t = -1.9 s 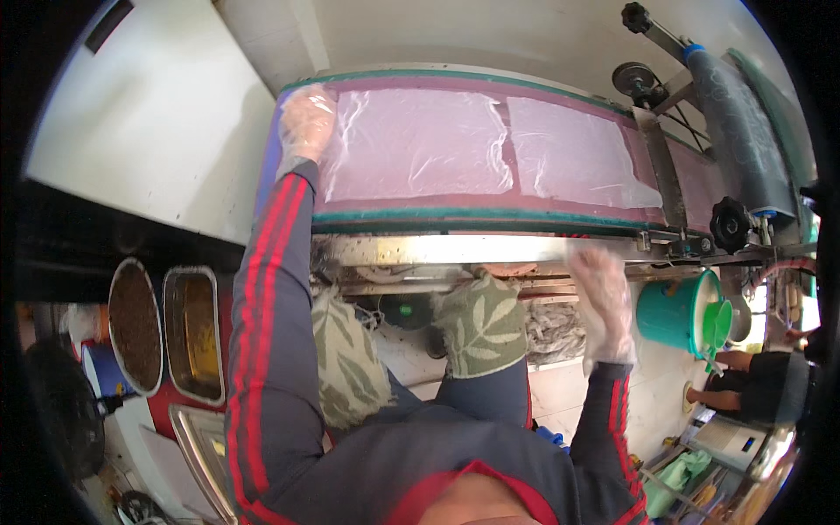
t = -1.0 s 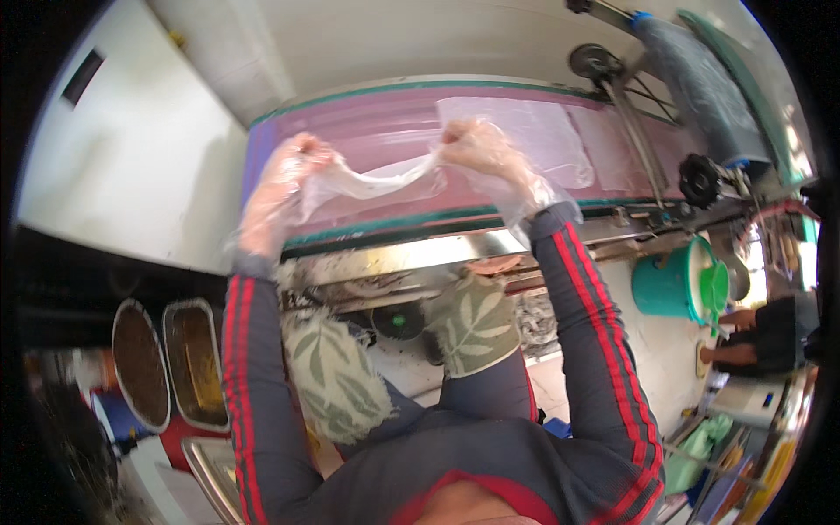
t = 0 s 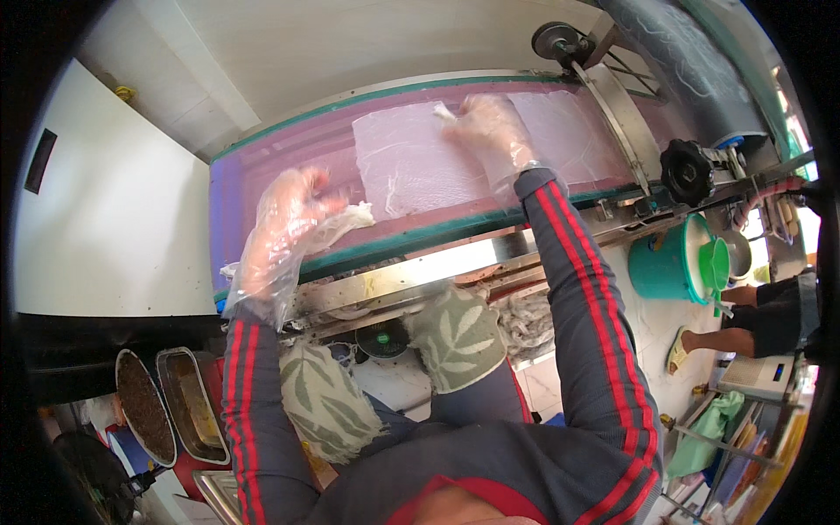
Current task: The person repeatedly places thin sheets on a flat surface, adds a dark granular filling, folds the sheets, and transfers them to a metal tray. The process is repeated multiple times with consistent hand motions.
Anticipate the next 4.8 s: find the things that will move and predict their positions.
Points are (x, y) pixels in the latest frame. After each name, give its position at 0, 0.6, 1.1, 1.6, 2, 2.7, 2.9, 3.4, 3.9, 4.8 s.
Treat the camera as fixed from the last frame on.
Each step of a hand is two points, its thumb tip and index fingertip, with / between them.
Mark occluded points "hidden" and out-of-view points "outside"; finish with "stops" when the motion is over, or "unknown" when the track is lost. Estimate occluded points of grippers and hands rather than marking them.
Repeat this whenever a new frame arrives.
thin white rice sheet: (336, 226) (336, 226) (336, 226) (336, 226) (345, 166) (295, 228) (295, 228) (295, 228) (312, 200) outside
thin white rice sheet: (423, 157) (416, 204) (447, 204) (365, 191) (334, 224) (334, 224) (334, 224) (334, 224) (334, 223) outside
left hand: (332, 198)/(319, 188) (306, 136)/(302, 138) (438, 233)/(431, 206) (315, 224)/(312, 206) (323, 213)/(318, 190) (165, 374)/(173, 371) (189, 351)/(190, 355) (430, 187)/(423, 178) (301, 206)/(279, 191) outside
right hand: (448, 116)/(465, 111) (473, 187)/(468, 180) (495, 167)/(489, 164) (434, 164)/(431, 155) (396, 174)/(405, 161) (430, 180)/(428, 167) (450, 182)/(447, 171) (446, 203)/(446, 194) (430, 227)/(430, 216) (449, 235)/(444, 217)

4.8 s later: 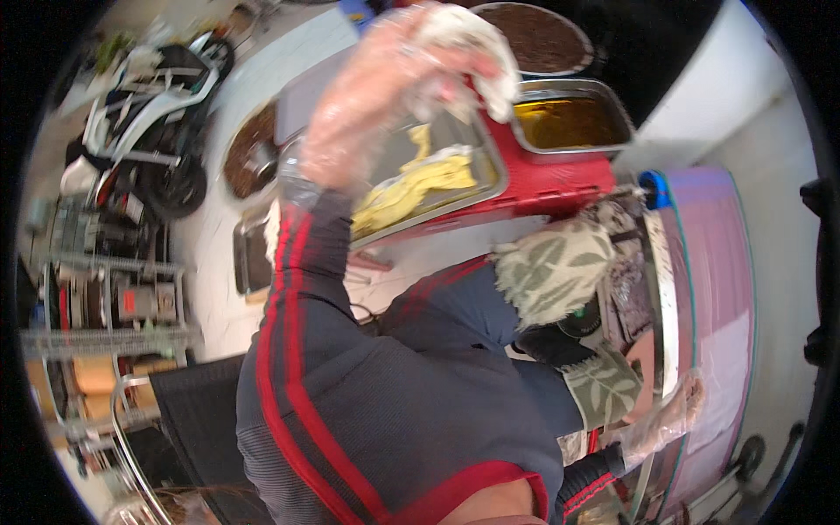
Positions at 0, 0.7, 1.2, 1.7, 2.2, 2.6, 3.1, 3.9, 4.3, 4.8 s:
thin white rice sheet: (722, 383) (722, 383) (722, 383) (714, 333) (724, 338) (695, 321) (692, 300) (690, 306) (676, 202) (259, 162)
left hand: (475, 62)/(481, 38) (274, 222)/(272, 223) (699, 149)/(693, 140) (745, 309)/(741, 307) (737, 306)/(733, 305) (684, 285)/(688, 276) (609, 103)/(592, 107) (689, 311)/(699, 299) (683, 206)/(686, 200) (257, 169)/(256, 164)
right hand: (690, 383)/(695, 376) (702, 371)/(706, 359) (725, 405)/(739, 405) (731, 365)/(735, 367) (734, 378)/(728, 380) (688, 369)/(697, 362) (705, 372)/(715, 364) (696, 389)/(708, 382) (699, 375)/(708, 369) (697, 329)/(707, 317)

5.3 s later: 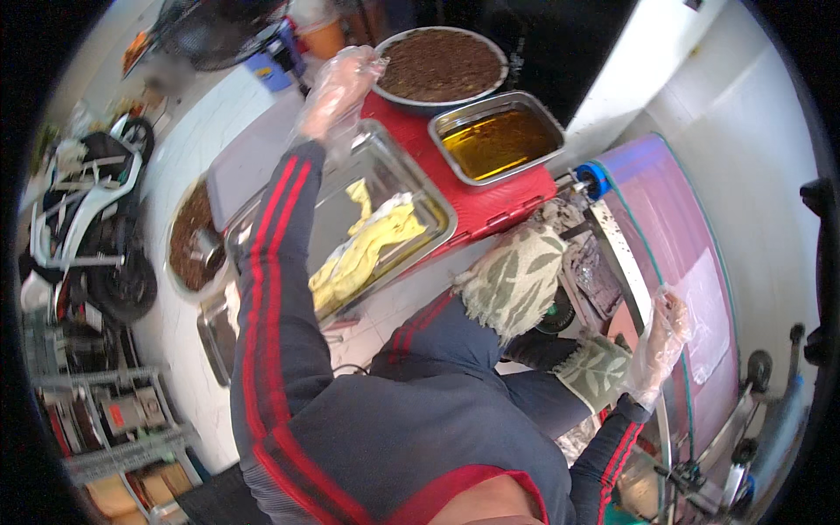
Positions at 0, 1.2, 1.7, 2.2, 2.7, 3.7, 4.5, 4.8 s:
rice sheet with dark filling: (705, 315) (705, 315) (683, 279) (688, 281) (674, 275) (654, 257) (681, 379) (596, 450)
left hand: (373, 72)/(365, 64) (687, 297)/(690, 288) (683, 208)/(676, 205) (680, 252)/(671, 244) (660, 250)/(660, 245) (600, 164)/(598, 154) (670, 343)/(668, 333) (616, 434)/(619, 433)
right hand: (659, 305)/(664, 293) (657, 366)/(663, 360) (713, 302)/(721, 298) (698, 303)/(696, 306) (676, 310)/(677, 309) (677, 337)/(684, 329) (681, 435)/(692, 421) (602, 467)/(609, 465)

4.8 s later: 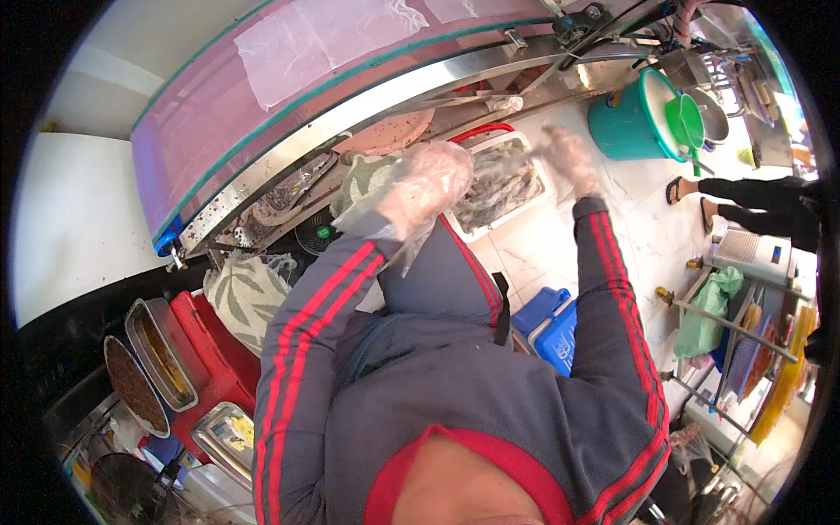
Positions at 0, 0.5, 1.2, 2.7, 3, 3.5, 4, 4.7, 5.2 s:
rice sheet with dark filling: (322, 39) (322, 39) (322, 39) (240, 98) (234, 107) (192, 170) (192, 170) (199, 169) (503, 132)
left hand: (468, 167)/(471, 155) (117, 367)/(116, 373) (91, 319)/(93, 307) (216, 103)/(214, 105) (223, 131)/(222, 126) (148, 229)/(150, 225) (132, 288)/(134, 288) (185, 198)/(175, 205) (450, 143)/(450, 138)
right hand: (540, 139)/(542, 126) (509, 142)/(511, 121) (478, 133)/(473, 114) (277, 47)/(279, 38) (289, 81)/(288, 77) (316, 79)/(299, 72) (312, 89)/(300, 76) (244, 138)/(244, 136) (539, 120)/(537, 110)

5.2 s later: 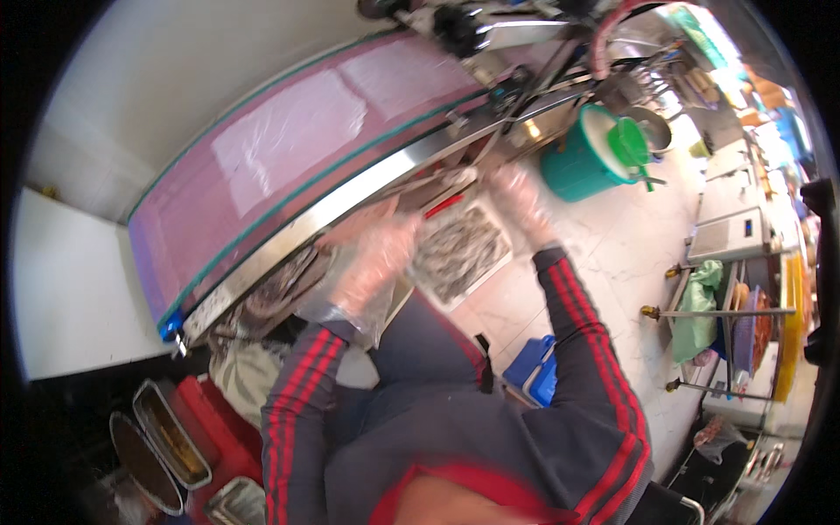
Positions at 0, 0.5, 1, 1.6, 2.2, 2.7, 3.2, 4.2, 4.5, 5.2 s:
rice sheet with dark filling: (453, 210) (456, 249) hidden hidden hidden hidden hidden hidden hidden hidden
rice sheet with dark filling: (289, 138) (289, 138) (289, 138) (289, 138) (237, 181) (222, 187) (221, 218) (208, 251) (206, 254) (440, 190)
left hand: (408, 230)/(408, 225) (115, 378)/(105, 375) (149, 456)/(143, 449) (246, 167)/(237, 161) (186, 174)/(181, 177) (195, 194)/(200, 201) (205, 241)/(204, 239) (146, 355)/(148, 353) (239, 237)/(227, 220) (398, 220)/(403, 199)
right hand: (486, 190)/(482, 181) (439, 278)/(433, 249) (444, 262)/(439, 228) (430, 249)/(417, 226) (273, 109)/(270, 94) (258, 144)/(265, 137) (262, 197)/(259, 190) (293, 203)/(279, 191) (249, 221)/(237, 211) (482, 175)/(482, 166)

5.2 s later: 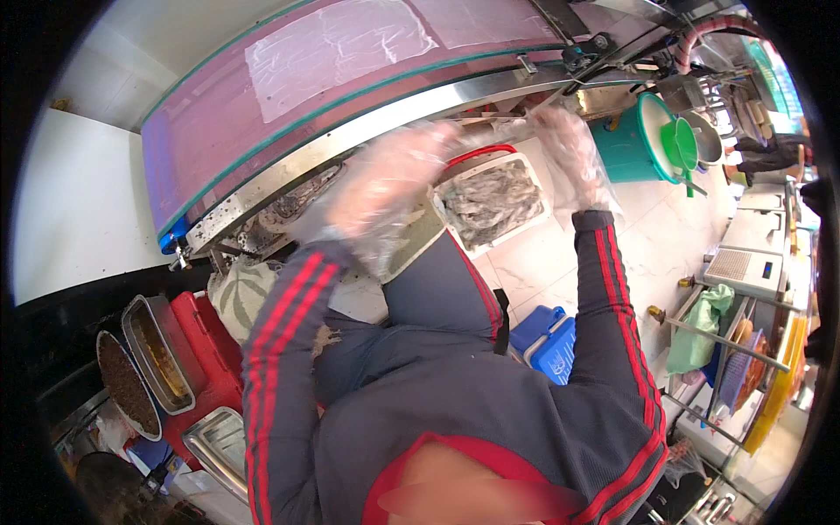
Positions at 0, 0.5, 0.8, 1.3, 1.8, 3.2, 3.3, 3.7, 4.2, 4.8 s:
rice sheet with dark filling: (488, 131) (487, 211) (494, 211) hidden hidden hidden hidden hidden hidden hidden
rice sheet with dark filling: (335, 55) (335, 55) (335, 55) (335, 55) (335, 55) (245, 120) (243, 122) (242, 145) (227, 154) (221, 168)
left hand: (441, 152)/(448, 132) (156, 228)/(146, 211) (124, 353)/(119, 355) (113, 361)/(106, 352) (316, 66)/(301, 49) (225, 143)/(222, 140) (217, 144)/(214, 139) (193, 214)/(189, 208) (144, 324)/(144, 319) (208, 179)/(201, 177)
right hand: (533, 128)/(535, 119) (505, 190)/(518, 191) (516, 188)/(529, 190) (532, 161)/(554, 156) (427, 90)/(436, 55) (276, 104)/(274, 100) (274, 101)/(278, 97) (307, 113)/(299, 105) (333, 104)/(328, 91) (257, 143)/(256, 139)

